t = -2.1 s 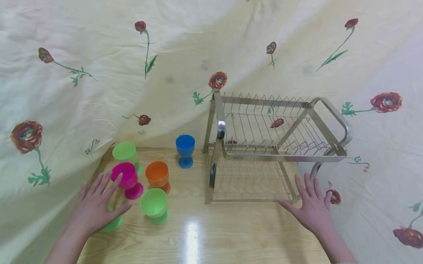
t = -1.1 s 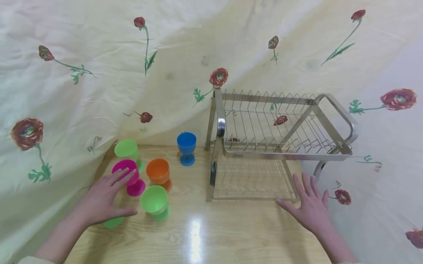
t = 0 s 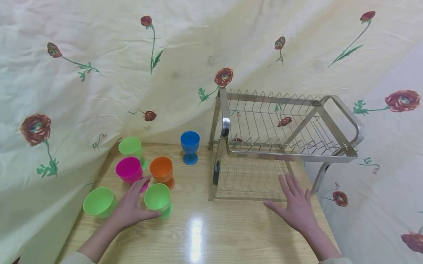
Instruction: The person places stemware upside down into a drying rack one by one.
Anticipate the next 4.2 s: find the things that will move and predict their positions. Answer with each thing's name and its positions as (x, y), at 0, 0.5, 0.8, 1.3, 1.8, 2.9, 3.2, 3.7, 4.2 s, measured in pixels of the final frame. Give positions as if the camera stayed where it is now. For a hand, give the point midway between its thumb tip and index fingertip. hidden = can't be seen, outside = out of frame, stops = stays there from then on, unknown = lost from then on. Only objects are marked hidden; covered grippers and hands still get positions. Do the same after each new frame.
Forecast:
light green plastic wine glass: (159, 201) (160, 201) (161, 202) (179, 203) (194, 201) (199, 196) (200, 194) (205, 194) (204, 192)
left hand: (164, 195) (165, 197) (168, 198) (184, 198) (194, 196) (195, 191) (194, 188) (197, 192) (199, 196)

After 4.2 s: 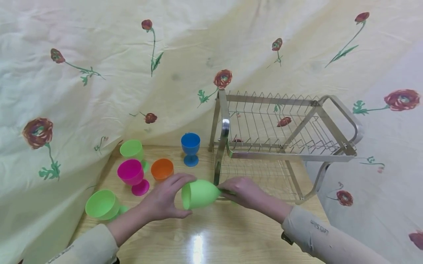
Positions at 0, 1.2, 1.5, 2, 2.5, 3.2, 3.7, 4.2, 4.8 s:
light green plastic wine glass: (206, 194) (202, 199) (208, 199) (213, 201) (214, 201) (217, 203) (231, 199) (253, 191) (307, 138)
left hand: (200, 197) (195, 206) (201, 206) (205, 207) (207, 208) (207, 205) (207, 171) (223, 134) (233, 128)
right hand: (226, 194) (225, 207) (224, 200) (223, 195) (224, 196) (227, 195) (240, 194) (263, 186) (314, 134)

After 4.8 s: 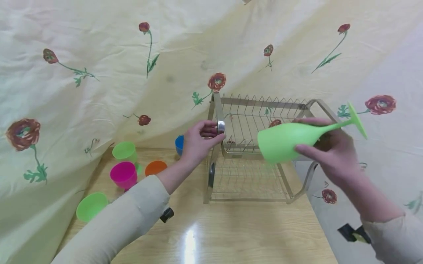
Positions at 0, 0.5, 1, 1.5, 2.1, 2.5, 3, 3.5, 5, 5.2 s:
light green plastic wine glass: (297, 139) (320, 108) (323, 115) (320, 124) stops
left hand: (228, 130) (228, 131) (228, 132) (228, 132) (228, 132) (228, 131) (228, 131) (218, 132) (163, 170) (163, 169)
right hand: (304, 134) (325, 105) (327, 112) (323, 120) (326, 120) (344, 125) (329, 154) (288, 180) (236, 194) (235, 196)

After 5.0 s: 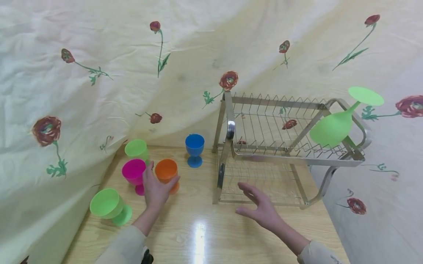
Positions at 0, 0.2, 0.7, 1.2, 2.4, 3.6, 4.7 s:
orange plastic wine glass: (167, 174) (167, 173) (168, 175) (169, 177) (185, 182) (197, 191) (193, 193)
left hand: (172, 168) (172, 168) (173, 169) (169, 169) (182, 176) (192, 191) (187, 199)
right hand: (245, 197) (244, 199) (240, 201) (225, 199) (207, 190) (219, 192) (215, 195)

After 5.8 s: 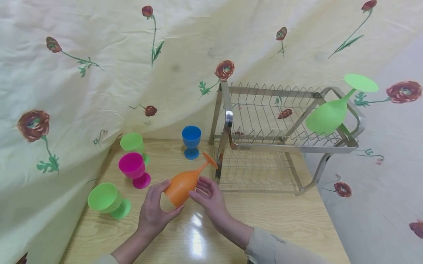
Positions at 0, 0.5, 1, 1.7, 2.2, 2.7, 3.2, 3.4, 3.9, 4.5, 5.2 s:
orange plastic wine glass: (186, 183) (186, 182) (184, 181) (184, 179) (181, 178) (187, 176) (225, 163) (244, 150) (289, 112) (308, 91) (298, 102)
left hand: (182, 194) (183, 193) (183, 193) (183, 192) (170, 189) (166, 146) (213, 115) (227, 115) (237, 115) stops
right hand: (201, 185) (196, 180) (193, 178) (192, 176) (191, 176) (197, 175) (235, 166) (254, 154) (297, 115) (316, 93) (305, 102)

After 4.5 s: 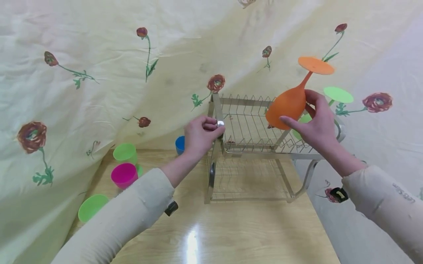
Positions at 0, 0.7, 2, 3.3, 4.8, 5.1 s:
orange plastic wine glass: (291, 102) (283, 111) (278, 117) stops
left hand: (228, 126) (229, 126) (229, 125) (195, 123) (189, 145) (191, 143)
right hand: (298, 104) (290, 112) (287, 118) (266, 169) (224, 195) (223, 196)

